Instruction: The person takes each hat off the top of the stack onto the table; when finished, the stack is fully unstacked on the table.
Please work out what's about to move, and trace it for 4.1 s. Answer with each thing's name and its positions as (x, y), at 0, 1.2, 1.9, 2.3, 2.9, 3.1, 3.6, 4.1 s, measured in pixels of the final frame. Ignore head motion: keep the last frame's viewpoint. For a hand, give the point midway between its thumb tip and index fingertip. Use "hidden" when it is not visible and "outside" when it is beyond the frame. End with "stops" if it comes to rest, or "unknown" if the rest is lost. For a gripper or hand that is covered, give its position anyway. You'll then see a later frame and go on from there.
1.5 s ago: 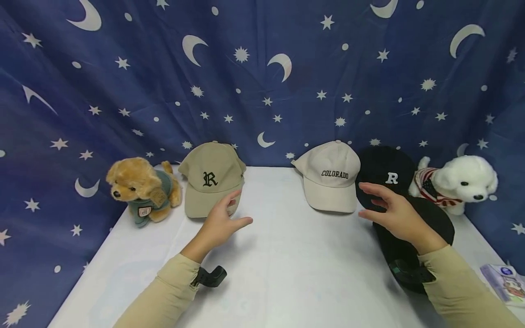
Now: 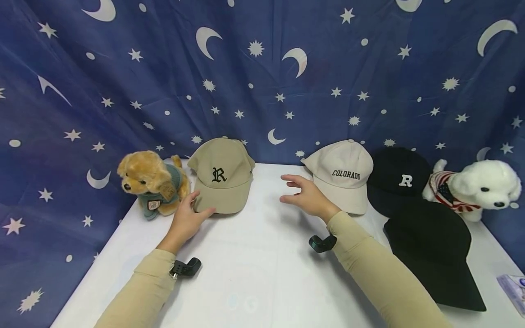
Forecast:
khaki cap with black letter R: (222, 175) (222, 177) (221, 178) (222, 180) (221, 181) (222, 182) (226, 183) (244, 185)
left hand: (205, 198) (206, 201) (206, 201) (205, 201) (206, 197) (206, 197) (208, 196) (227, 196)
right hand: (279, 187) (248, 173) (239, 169) (237, 173) (237, 174) (237, 175) (241, 174) (262, 173)

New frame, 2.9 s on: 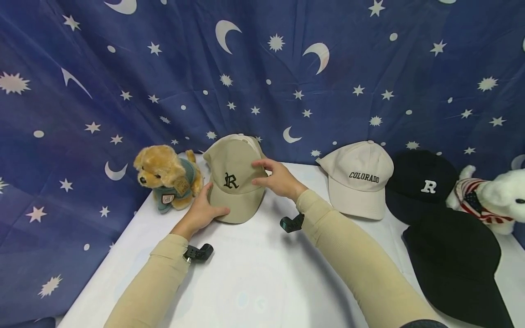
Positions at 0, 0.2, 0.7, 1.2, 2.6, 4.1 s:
khaki cap with black letter R: (235, 179) (235, 180) (239, 181) (259, 184) (340, 216) (375, 242)
left hand: (219, 194) (219, 193) (221, 193) (240, 194) (313, 227) (349, 252)
right hand: (251, 173) (251, 174) (255, 173) (277, 172) (364, 198) (403, 220)

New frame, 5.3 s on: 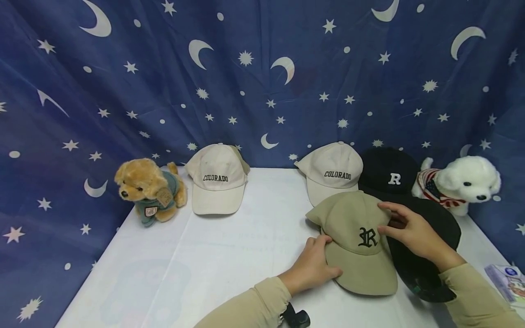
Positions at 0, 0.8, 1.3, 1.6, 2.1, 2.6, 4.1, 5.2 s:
khaki cap with black letter R: (358, 241) (365, 241) (366, 241) (361, 229) stops
left hand: (335, 256) (342, 255) (340, 256) (327, 247) (297, 226) (261, 213) (203, 204) (201, 203)
right hand: (378, 216) (385, 214) (390, 214) (391, 210) (376, 200) (352, 193) (266, 177) (245, 173)

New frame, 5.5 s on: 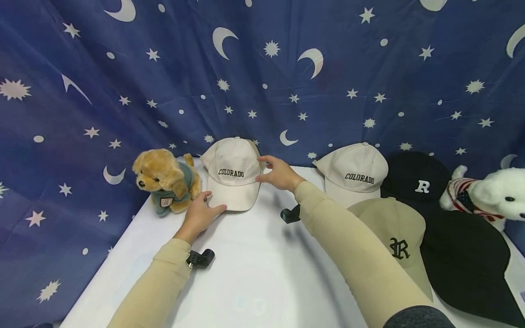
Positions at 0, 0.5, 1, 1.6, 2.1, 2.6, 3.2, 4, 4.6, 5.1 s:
white COLORADO cap: (233, 174) (234, 174) (233, 174) (234, 177) (233, 177) (239, 178) (261, 182) (281, 192) (290, 203) (302, 216)
left hand: (216, 199) (217, 198) (217, 198) (215, 197) (213, 195) (221, 195) (240, 198) (256, 208) (264, 215) (271, 224)
right hand: (256, 169) (252, 162) (249, 158) (245, 158) (246, 161) (256, 156) (277, 152) (300, 161) (312, 171) (322, 182)

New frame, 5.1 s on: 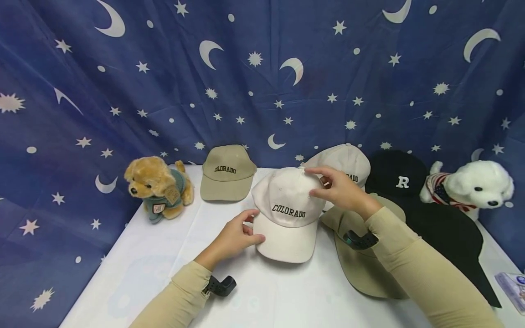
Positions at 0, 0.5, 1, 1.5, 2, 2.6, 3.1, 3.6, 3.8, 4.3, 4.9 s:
white COLORADO cap: (289, 213) (295, 228) (299, 237) (299, 240) (301, 243) (303, 245) (301, 246) (295, 242) (295, 241) (296, 235) (295, 234)
left hand: (261, 224) (266, 229) (269, 233) (270, 232) (274, 239) (276, 243) (272, 240) (269, 231) (269, 231) (269, 225) (269, 230)
right hand: (307, 181) (315, 196) (319, 204) (318, 207) (320, 208) (323, 212) (321, 211) (314, 207) (314, 206) (313, 202) (312, 200)

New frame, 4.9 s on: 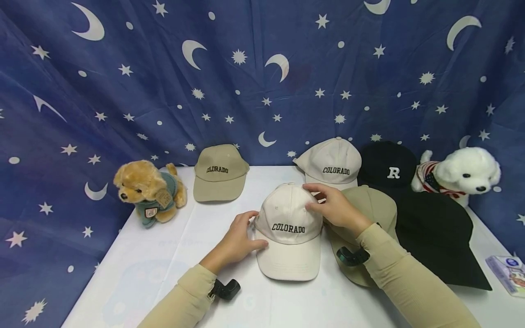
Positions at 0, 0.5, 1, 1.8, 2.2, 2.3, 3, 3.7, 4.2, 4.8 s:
left hand: (263, 228) (268, 238) (268, 236) (243, 219) (222, 202) (217, 200) (212, 200) (208, 192) (206, 189) (199, 190)
right hand: (304, 196) (305, 196) (306, 196) (315, 197) (313, 199) stops

